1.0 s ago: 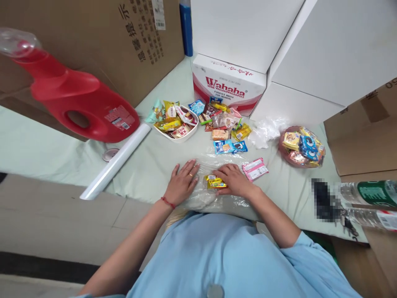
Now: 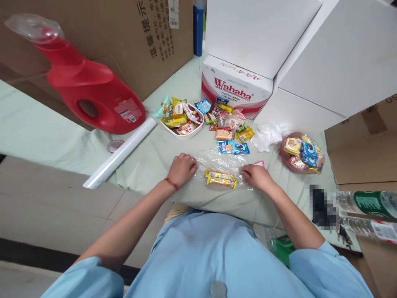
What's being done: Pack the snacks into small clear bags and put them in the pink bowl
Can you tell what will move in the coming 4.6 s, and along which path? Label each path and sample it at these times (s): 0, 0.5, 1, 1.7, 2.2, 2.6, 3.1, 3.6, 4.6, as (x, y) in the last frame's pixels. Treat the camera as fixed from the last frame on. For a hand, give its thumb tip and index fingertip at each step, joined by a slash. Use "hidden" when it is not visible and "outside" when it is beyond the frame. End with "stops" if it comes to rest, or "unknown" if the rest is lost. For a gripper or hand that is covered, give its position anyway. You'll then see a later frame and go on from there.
yellow snack packet: (221, 179) (221, 179) (209, 172) (218, 171) (218, 172) (203, 169) (213, 161) (234, 179) hidden
clear plastic wrap sheet: (220, 171) (218, 169) (202, 170) (231, 176) (224, 174) (204, 170) (214, 162) (235, 180) hidden
left hand: (197, 165)/(196, 168) (198, 163)/(195, 155) (196, 160)/(197, 161) (218, 178)/(223, 173) (219, 179)/(223, 174) (205, 185)/(210, 184) (199, 178)/(200, 171) (236, 182)/(234, 175) (202, 185)/(208, 180)
right hand: (244, 171)/(242, 174) (220, 148)/(217, 143) (216, 183)/(207, 181) (241, 172)/(238, 168) (230, 173)/(230, 175) (202, 169)/(208, 165) (214, 166)/(214, 164) (237, 178)/(234, 171) (317, 141)/(310, 145)

